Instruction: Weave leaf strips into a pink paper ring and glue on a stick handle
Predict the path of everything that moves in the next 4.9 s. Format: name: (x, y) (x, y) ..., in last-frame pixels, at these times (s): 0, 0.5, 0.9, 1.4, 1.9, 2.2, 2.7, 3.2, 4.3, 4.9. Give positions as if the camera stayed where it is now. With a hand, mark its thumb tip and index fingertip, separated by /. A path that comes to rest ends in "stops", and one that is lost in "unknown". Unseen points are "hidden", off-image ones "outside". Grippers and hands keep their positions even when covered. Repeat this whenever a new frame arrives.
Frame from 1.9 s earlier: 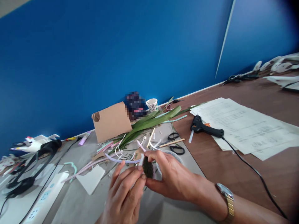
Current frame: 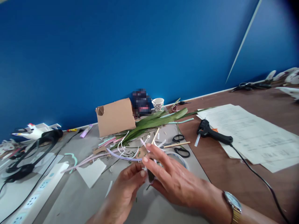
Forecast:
pink paper ring with woven green leaf strips: (150, 175) (147, 183) (147, 177) (140, 168) (145, 168) (143, 165) (144, 161) (146, 156) (150, 161) (151, 162)
left hand: (148, 169)/(153, 166) (146, 169)/(151, 164) (141, 173)/(154, 159) (139, 169)/(138, 169) (145, 165)/(146, 162) (148, 161)/(149, 159) (148, 160)/(149, 157) (148, 154)/(149, 152) (145, 163)/(155, 154) (146, 164)/(155, 155)
right hand: (156, 176)/(143, 159) (158, 184)/(142, 169) (158, 183)/(149, 160) (159, 179)/(148, 149) (152, 166)/(151, 164) (158, 150)/(151, 154) (155, 155)/(155, 155) (155, 158)/(155, 155) (160, 158)/(157, 161) (159, 158)/(156, 162)

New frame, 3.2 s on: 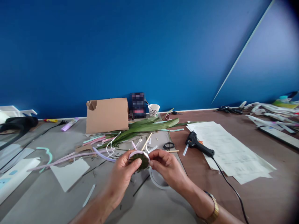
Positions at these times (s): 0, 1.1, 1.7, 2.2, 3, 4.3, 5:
pink paper ring with woven green leaf strips: (140, 161) (143, 165) (145, 166) (145, 167) (142, 167) (140, 165) (139, 167)
left hand: (142, 158)/(143, 156) (137, 168)/(149, 159) (138, 168)/(150, 160) (138, 168)/(150, 162) (137, 168)/(148, 164) (141, 170)/(147, 161) (141, 166)/(148, 164)
right hand: (149, 163)/(148, 160) (153, 163)/(149, 166) (152, 164)/(149, 167) (151, 163)/(152, 167) (154, 160)/(156, 162) (153, 158)/(153, 163) (144, 165)/(145, 171)

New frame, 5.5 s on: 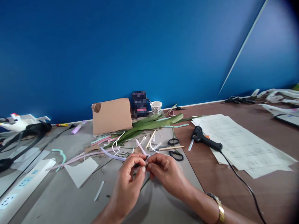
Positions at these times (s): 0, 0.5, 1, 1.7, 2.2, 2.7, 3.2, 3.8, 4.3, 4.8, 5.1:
pink paper ring with woven green leaf strips: (143, 166) (146, 167) (148, 165) (151, 162) (153, 162) (153, 160) (153, 160) (152, 159) stops
left hand: (142, 166)/(146, 168) (143, 167)/(147, 169) (144, 168)/(149, 170) (146, 165)/(151, 168) (149, 165)/(152, 169) (149, 163)/(153, 169) (148, 162)/(152, 168) (147, 161)/(150, 166) (148, 162)/(153, 164) (148, 162)/(153, 166) (146, 162)/(150, 164)
right hand: (149, 166)/(147, 170) (151, 168)/(146, 173) (155, 167)/(153, 171) (156, 167)/(150, 171) (156, 168)/(151, 172) (157, 166)/(155, 170) (156, 166)/(156, 170) (157, 163)/(157, 167) (157, 163)/(156, 169) (156, 164)/(157, 171) (155, 163)/(152, 170)

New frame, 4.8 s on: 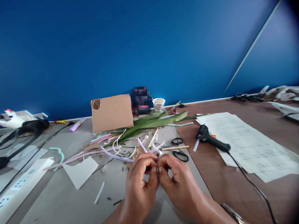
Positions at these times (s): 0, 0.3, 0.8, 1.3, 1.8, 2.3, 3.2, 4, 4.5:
pink paper ring with woven green leaf strips: (157, 161) (157, 159) (158, 160) (157, 160) (156, 160) (155, 159) (154, 159) (151, 167) (152, 165)
left hand: (152, 165)/(158, 170) (150, 164)/(155, 167) (151, 166)/(157, 170) (151, 162)/(155, 166) (152, 160)/(153, 164) (154, 161)/(152, 168) (152, 163)/(149, 167) (146, 163)/(147, 154) (154, 163)/(154, 158)
right hand: (162, 168)/(162, 175) (160, 166)/(157, 174) (162, 169)/(161, 176) (164, 168)/(161, 174) (162, 167)/(160, 175) (162, 167)/(159, 175) (169, 157)/(160, 148) (160, 163)/(154, 164) (161, 165)/(156, 162)

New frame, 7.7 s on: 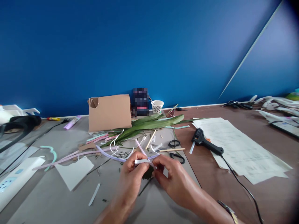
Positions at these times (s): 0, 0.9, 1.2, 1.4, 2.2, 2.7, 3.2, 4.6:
pink paper ring with woven green leaf strips: (148, 170) (148, 172) (148, 172) (148, 172) (152, 172) (154, 170) (154, 166) (123, 182)
short white paper strip: (143, 161) (141, 163) (144, 162) (146, 163) (147, 161) (150, 159) (152, 156) (167, 165)
left hand: (148, 162)/(148, 166) (151, 160)/(149, 168) (153, 167)/(153, 163) (153, 168)/(147, 154) (151, 164)/(151, 154) (147, 160)/(151, 158) (149, 157)/(160, 159) (107, 182)/(121, 177)
right hand: (158, 173)/(153, 172) (155, 169)/(143, 162) (158, 167)/(144, 160) (159, 168)/(148, 164) (159, 166)/(150, 160) (163, 163)/(154, 158) (162, 160)/(155, 151) (175, 165)/(179, 168)

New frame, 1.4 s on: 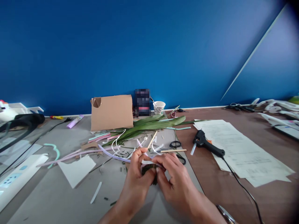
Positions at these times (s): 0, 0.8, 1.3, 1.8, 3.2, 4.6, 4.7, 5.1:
pink paper ring with woven green leaf strips: (150, 171) (154, 171) (156, 169) (156, 166) (126, 180) (149, 165) (147, 166) (141, 160)
short white paper strip: (148, 162) (149, 160) (152, 158) (154, 156) (169, 165) (210, 182) stops
left hand: (154, 167)/(149, 154) (153, 164)/(153, 154) (149, 160)/(153, 158) (150, 157)/(162, 159) (111, 180)/(125, 175) (137, 160)/(151, 156) (142, 165)/(149, 161) (142, 160)/(143, 158)
right hand: (160, 168)/(150, 164) (160, 166)/(152, 160) (164, 163)/(156, 158) (163, 160)/(157, 151) (177, 165)/(181, 169) (158, 178)/(152, 147) (156, 182)/(153, 147) (150, 192)/(158, 143)

